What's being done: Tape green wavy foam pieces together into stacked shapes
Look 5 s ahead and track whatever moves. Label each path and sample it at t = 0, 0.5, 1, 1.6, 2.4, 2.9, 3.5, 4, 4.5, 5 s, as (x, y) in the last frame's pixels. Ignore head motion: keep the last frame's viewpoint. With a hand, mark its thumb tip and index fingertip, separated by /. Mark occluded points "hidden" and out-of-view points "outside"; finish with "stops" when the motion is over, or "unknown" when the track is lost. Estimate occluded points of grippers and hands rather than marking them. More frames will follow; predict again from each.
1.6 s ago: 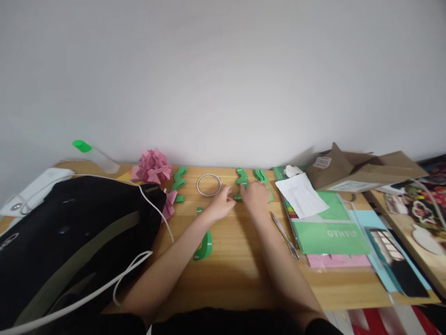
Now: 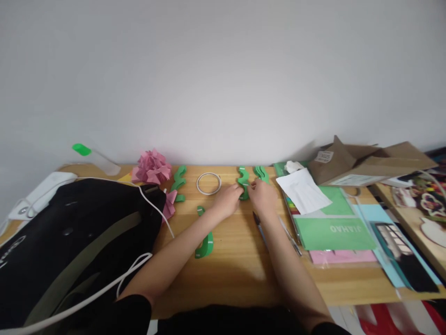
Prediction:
plain green wavy foam piece: (178, 181) (178, 181) (180, 181) (182, 180) (213, 191) (222, 218) (227, 256) (238, 273) (223, 246) (228, 246)
left hand: (236, 198)/(243, 198) (239, 202)/(243, 198) (183, 179)/(184, 176) (182, 182)/(184, 180) (213, 188)/(210, 179) (226, 210)/(227, 203) (220, 247)/(218, 234) (245, 291)/(231, 273) (223, 248)/(217, 243) (224, 233)/(227, 229)
right hand: (250, 187)/(251, 188) (251, 184)/(252, 183) (246, 196)/(242, 196) (243, 202)/(237, 203) (238, 200)/(233, 208) (220, 224)/(223, 219) (223, 281)/(222, 270) (232, 319)/(230, 293) (238, 249)/(233, 248) (245, 203)/(235, 189)

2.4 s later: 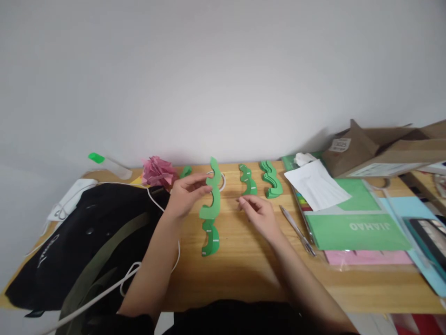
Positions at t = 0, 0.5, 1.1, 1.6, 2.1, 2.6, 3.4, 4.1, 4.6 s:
green wavy foam stack with white tape strips: (248, 181) (248, 181) (248, 181) (248, 181) (248, 181) (248, 181) (247, 180) (249, 181) (239, 180)
plain green wavy foam piece: (214, 190) (226, 217) (229, 255) (241, 274) (228, 245) (234, 245) stops
left hand: (213, 187)/(210, 178) (228, 209)/(229, 202) (220, 246)/(220, 233) (246, 292)/(233, 273) (227, 247)/(221, 242) (229, 232)/(232, 227) (218, 216)/(222, 215) (242, 204)/(244, 197) (235, 197)/(239, 196)
right hand: (241, 198)/(236, 206) (223, 223)/(226, 217) (224, 281)/(225, 269) (231, 320)/(233, 293) (241, 248)/(237, 247) (251, 200)/(240, 187) (246, 201)/(242, 188) (252, 197)/(258, 178) (244, 199)/(244, 180)

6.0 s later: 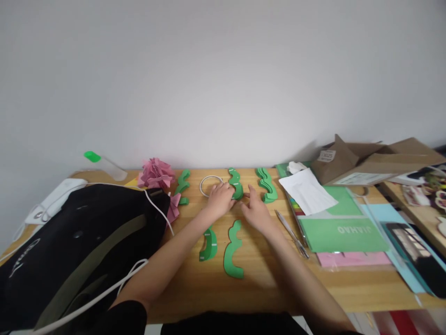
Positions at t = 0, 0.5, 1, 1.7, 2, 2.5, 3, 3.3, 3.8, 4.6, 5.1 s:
plain green wavy foam piece: (233, 248) (233, 248) (233, 248) (232, 248) (233, 250) (236, 265) (231, 252) (231, 250) stops
thin white tape roll: (211, 186) (211, 186) (211, 186) (211, 186) (211, 186) (211, 186) (211, 186) (211, 186) (211, 188) (237, 255) (233, 306)
left hand: (233, 199)/(233, 197) (237, 200)/(236, 198) (236, 202)/(232, 194) (227, 270)/(226, 243) (228, 271)/(226, 243) (224, 251)/(231, 243) (213, 233)/(212, 240) (202, 205)/(205, 200) (210, 199)/(212, 198) (228, 281)/(226, 279) (239, 326)/(235, 274)
right hand: (241, 204)/(246, 185) (242, 204)/(248, 185) (252, 212)/(252, 197) (237, 245)/(236, 239) (238, 245)/(239, 244) (242, 263)/(244, 253) (235, 245)/(233, 244) (236, 238)/(234, 244) (239, 235)/(237, 242) (255, 235)/(247, 232) (244, 277)/(240, 270)

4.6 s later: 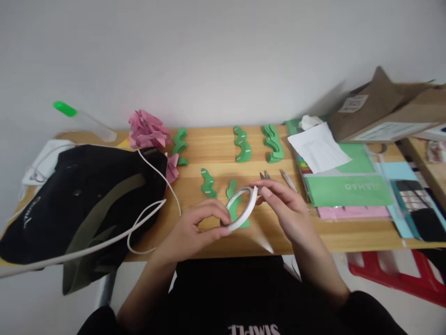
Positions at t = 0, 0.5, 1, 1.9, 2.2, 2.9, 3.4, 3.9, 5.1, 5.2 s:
green wavy foam stack with white tape strips: (242, 144) (242, 144) (242, 144) (242, 144) (242, 144) (242, 144) (242, 144) (236, 141) (223, 137) (232, 139)
plain green wavy foam piece: (234, 203) (234, 203) (234, 204) (237, 205) (238, 200) (238, 193) (239, 198) stops
thin white tape roll: (240, 208) (234, 253) (198, 276) (200, 264) (206, 248) (202, 198) (212, 143) stops
left hand: (230, 230)/(229, 229) (241, 263)/(237, 225) (210, 272)/(208, 233) (212, 261)/(211, 229) (216, 249)/(216, 223) (208, 221)/(220, 228) (214, 156)/(226, 151) (240, 152)/(239, 159) (221, 154)/(217, 155) (225, 156)/(221, 157)
right hand: (260, 189)/(252, 187) (246, 227)/(243, 222) (233, 223)/(236, 220) (247, 210)/(251, 212) (245, 209)/(250, 210) (247, 203)/(245, 207) (256, 172)/(250, 171) (258, 158)/(251, 157) (240, 160)/(236, 167) (240, 164)/(233, 171)

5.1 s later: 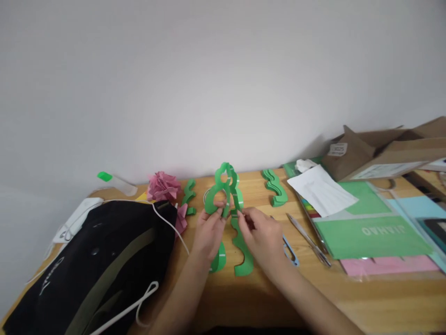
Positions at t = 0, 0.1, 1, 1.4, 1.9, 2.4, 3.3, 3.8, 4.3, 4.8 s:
green wavy foam stack with white tape strips: (226, 189) (233, 192) (235, 196) (234, 197) (234, 197) (239, 200) (242, 200) (244, 201) (245, 202) (245, 192)
left hand: (224, 207)/(221, 207) (227, 209)/(224, 210) (232, 217)/(234, 213) (231, 219)/(226, 218) (225, 218)/(218, 218) (237, 223)/(238, 220) (238, 216)/(240, 211) (246, 221)/(245, 214) (242, 220)/(245, 216) (227, 219)/(227, 211)
right hand: (242, 212)/(239, 218) (241, 218)/(236, 224) (254, 222)/(255, 208) (255, 222)/(251, 217) (255, 220)/(256, 226) (255, 222)/(257, 228) (254, 220)/(253, 224) (254, 220)/(251, 226) (249, 219)/(249, 222) (251, 198)/(250, 203)

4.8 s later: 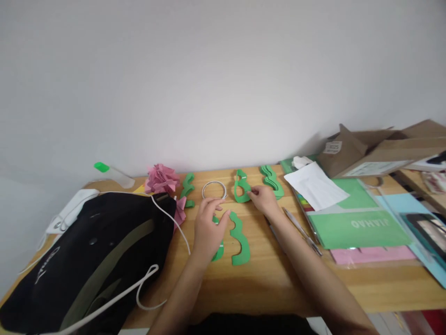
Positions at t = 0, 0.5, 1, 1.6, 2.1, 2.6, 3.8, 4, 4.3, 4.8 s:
plain green wavy foam piece: (240, 239) (240, 239) (240, 239) (240, 239) (240, 239) (235, 231) (236, 228) (233, 235) (234, 229) (246, 232)
left hand: (225, 211)/(226, 203) (219, 211)/(224, 206) (238, 202)/(236, 198) (237, 201)/(235, 197) (218, 235)/(219, 229) (246, 257)/(242, 235) (228, 247)/(231, 233) (231, 243)/(228, 236) (227, 240)/(219, 237) (222, 232)/(214, 235)
right hand: (248, 192)/(247, 197) (248, 191)/(249, 190) (250, 194)/(251, 194) (249, 196)/(250, 195) (271, 230)/(272, 219) (252, 240)/(245, 226) (245, 242)/(246, 232) (240, 244)/(246, 234) (240, 242)/(252, 250) (249, 250)/(251, 251)

